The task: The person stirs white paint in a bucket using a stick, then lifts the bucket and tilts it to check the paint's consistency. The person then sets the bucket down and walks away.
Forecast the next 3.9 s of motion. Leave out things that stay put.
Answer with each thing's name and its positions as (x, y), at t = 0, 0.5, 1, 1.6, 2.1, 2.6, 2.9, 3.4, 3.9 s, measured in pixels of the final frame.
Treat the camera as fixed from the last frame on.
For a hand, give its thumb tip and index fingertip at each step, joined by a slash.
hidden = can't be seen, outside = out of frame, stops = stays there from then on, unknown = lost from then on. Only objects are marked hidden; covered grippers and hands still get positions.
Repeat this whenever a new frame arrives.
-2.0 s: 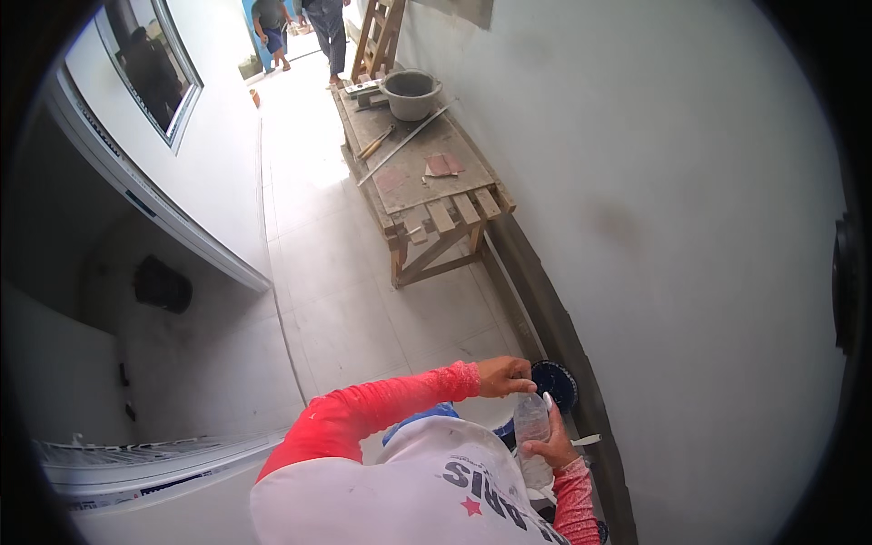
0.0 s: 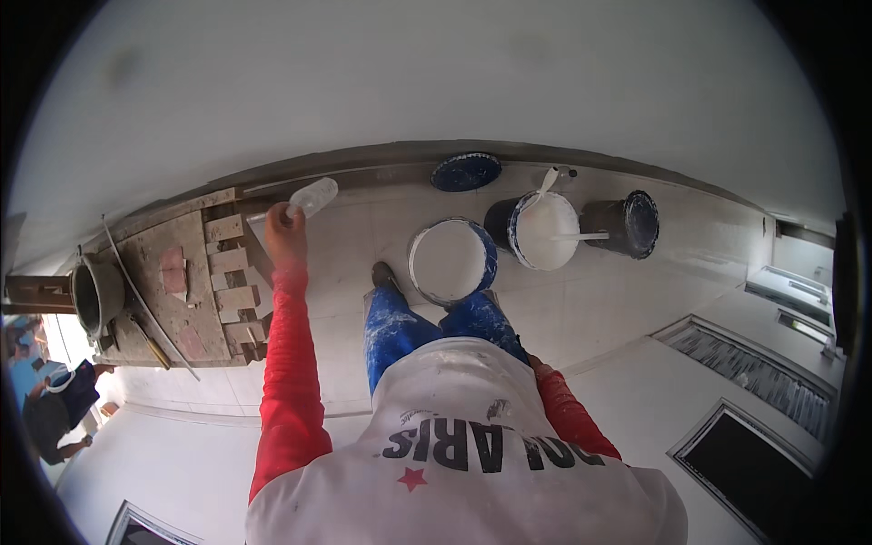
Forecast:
clear plastic bottle: (312, 199) (396, 201) (399, 183) (390, 186) hidden hidden hidden hidden hidden
white stirring stick: (579, 237) (579, 237) (579, 237) (579, 237) (591, 202) (581, 183) (578, 182) (577, 193) (588, 208)
left hand: (291, 208)/(281, 203) (402, 201)/(398, 193) (403, 183)/(399, 174) (399, 191)/(390, 178) (374, 267)/(360, 260) (331, 271)/(327, 273) (323, 273)/(319, 274) (346, 296)/(341, 300) (362, 299)/(356, 302)
right hand: (515, 351)/(517, 363) (472, 373)/(489, 381) (479, 378)/(490, 387) (581, 249)/(585, 236) (599, 264)/(594, 257) (583, 248)/(584, 250) stops

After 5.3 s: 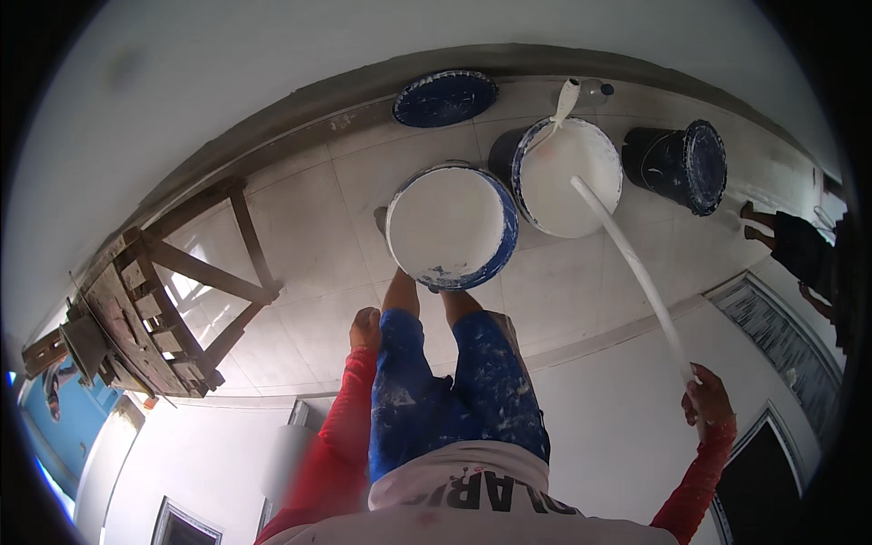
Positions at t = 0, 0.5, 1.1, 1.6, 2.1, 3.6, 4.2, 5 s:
white stirring stick: (643, 279) (476, 227) (479, 223) (501, 261) (515, 212) (517, 250) (515, 214) (522, 260)
left hand: (375, 310)/(374, 310) (376, 344)/(362, 335) (385, 347)/(369, 343) (407, 359)/(393, 358) (415, 366)/(402, 365) stops
right hand: (688, 383)/(682, 369) (511, 255)/(504, 235) (520, 246)/(506, 229) (527, 270)/(523, 255) (548, 225)/(538, 211) (553, 261)/(545, 246) (571, 226)/(555, 208) (559, 265)/(556, 248)

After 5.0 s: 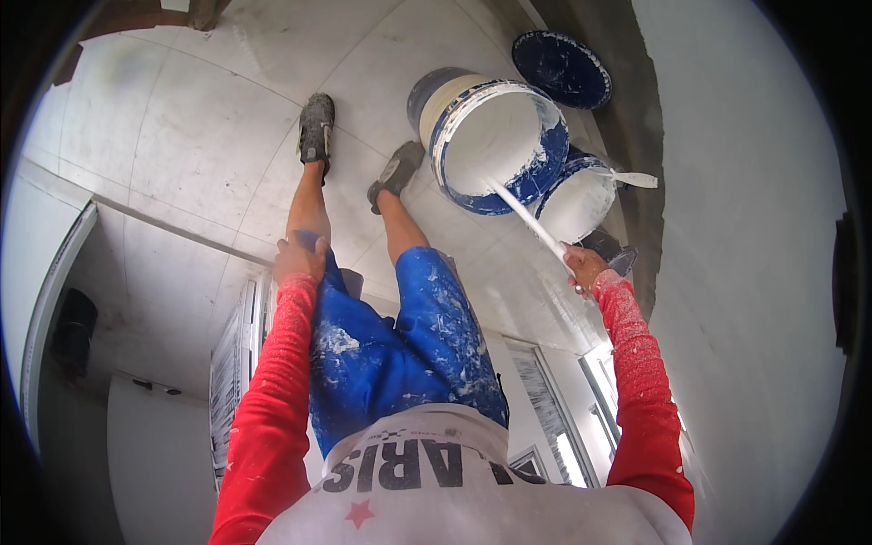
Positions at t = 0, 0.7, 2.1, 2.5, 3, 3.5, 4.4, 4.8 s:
white stirring stick: (533, 225) (518, 220) (515, 219) (563, 175) (524, 238) (542, 199) (503, 218) (537, 185)
left hand: (327, 237)/(296, 232) (325, 238)/(295, 234) (324, 238)/(292, 234) (324, 240)/(292, 232) (338, 231)/(314, 222) (450, 182)/(427, 158) (434, 193)/(413, 173) (545, 122)/(546, 95)
right hand: (576, 259)/(571, 243) (550, 244)/(544, 234) (546, 252)/(542, 238) (590, 216)/(583, 196) (546, 255)/(538, 248) (568, 239)/(566, 220) (527, 249)/(525, 233) (558, 233)/(553, 211)

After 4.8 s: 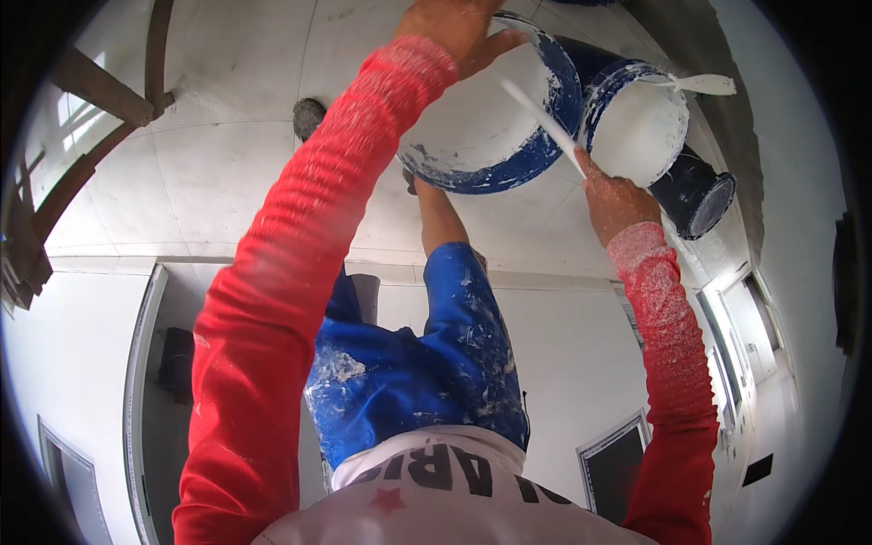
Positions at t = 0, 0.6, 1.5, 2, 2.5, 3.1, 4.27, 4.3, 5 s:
white stirring stick: (545, 123) (557, 123) (488, 212) (529, 161) (463, 214) (494, 187) (484, 214) (489, 201) (467, 224)
blue and cream paint bucket: (488, 105) (465, 89) (462, 113) (438, 111) (434, 120) (420, 126) (446, 130) stops
left hand: (505, 36)/outside (491, 11)/outside (429, 46)/(417, 29) (379, 69)/(364, 54) (371, 94)/(349, 83) (357, 148)/(337, 136) (417, 68)/(391, 59) (416, 65)/(390, 57) (407, 62)/(379, 59)
right hand: (593, 186)/(581, 153) (591, 175)/(586, 147) (506, 237)/(507, 219) (564, 203)/(559, 173) (488, 240)/(491, 218) (519, 218)/(519, 192) (513, 257)/(512, 232) (524, 245)/(521, 218) (491, 265)/(493, 240)

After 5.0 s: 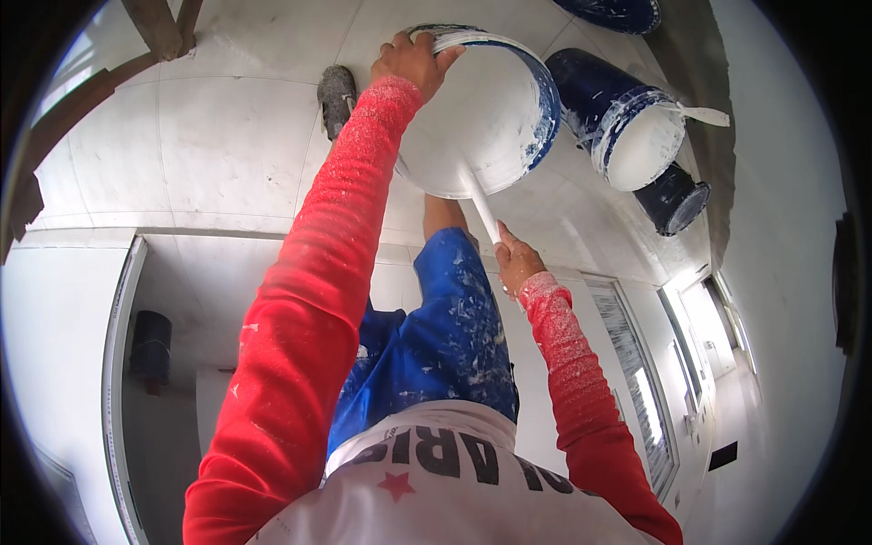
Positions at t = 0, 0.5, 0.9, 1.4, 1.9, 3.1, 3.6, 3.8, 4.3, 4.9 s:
white stirring stick: (482, 206) (535, 105) (511, 163) (488, 178) (521, 178) (465, 208) (516, 103) (511, 134) (453, 205) (493, 172)
blue and cream paint bucket: (476, 113) (457, 109) (454, 116) (461, 119) (458, 126) (468, 131) (437, 109) (437, 117) (448, 123) (452, 124)
left hand: (460, 50)/(426, 39) (370, 106)/(357, 102) (375, 119)/(362, 113) (385, 132)/(367, 125) (379, 146)/(365, 139) (504, 67)/(486, 50) (359, 66)/(343, 59) (357, 88)/(340, 81) (382, 93)/(352, 80) (476, 58)/(457, 40)
right hand: (503, 245)/(503, 223) (582, 165)/(566, 134) (534, 213)/(530, 189) (522, 222)/(517, 198) (553, 232)/(545, 201) (481, 248)/(483, 224) (560, 171)/(543, 133) (542, 185)/(536, 160) (467, 233)/(470, 213) (511, 213)/(510, 187)

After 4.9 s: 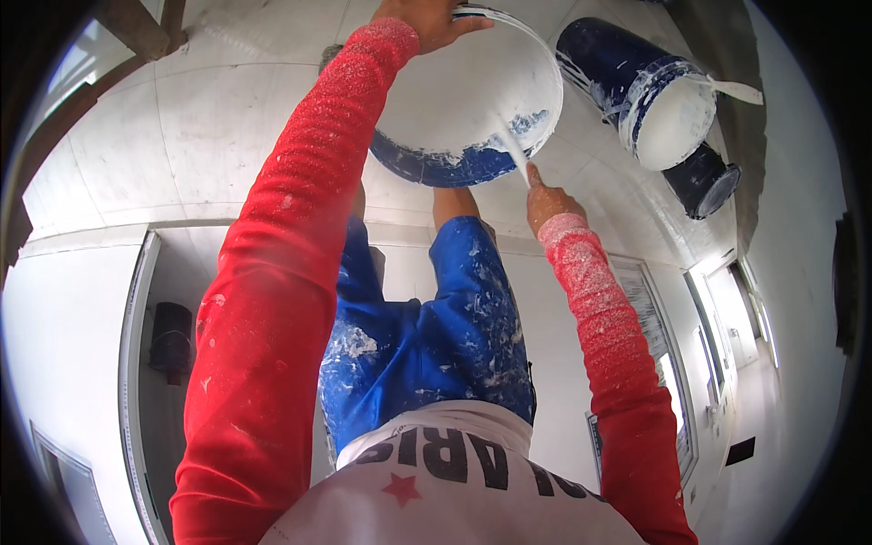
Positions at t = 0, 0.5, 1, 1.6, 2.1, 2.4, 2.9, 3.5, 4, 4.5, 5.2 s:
white stirring stick: (515, 150) (420, 209) (507, 95) (460, 107) (451, 120) (440, 159) (475, 131) (468, 118) (441, 125) (445, 180) (431, 180)
blue and cream paint bucket: (466, 97) (452, 104) stops
left hand: (487, 23)/(464, 6) (435, 38)/(409, 16) (356, 96)/(338, 88) (338, 131)/(322, 118) (325, 240)/(302, 226) (348, 235)/(314, 216) (323, 233)/(291, 216) (308, 232)/(288, 218) (308, 231)/(288, 218) (309, 229)/(288, 218) (377, 93)/(354, 80)
right hand: (536, 194)/(534, 165) (424, 222)/(425, 205) (541, 166)/(532, 124) (475, 153)/(481, 125) (469, 161)/(472, 142) (467, 187)/(467, 169) (476, 175)/(478, 161) (494, 161)/(492, 135) (466, 158)/(465, 132) (473, 201)/(475, 181) (456, 206)/(460, 181)

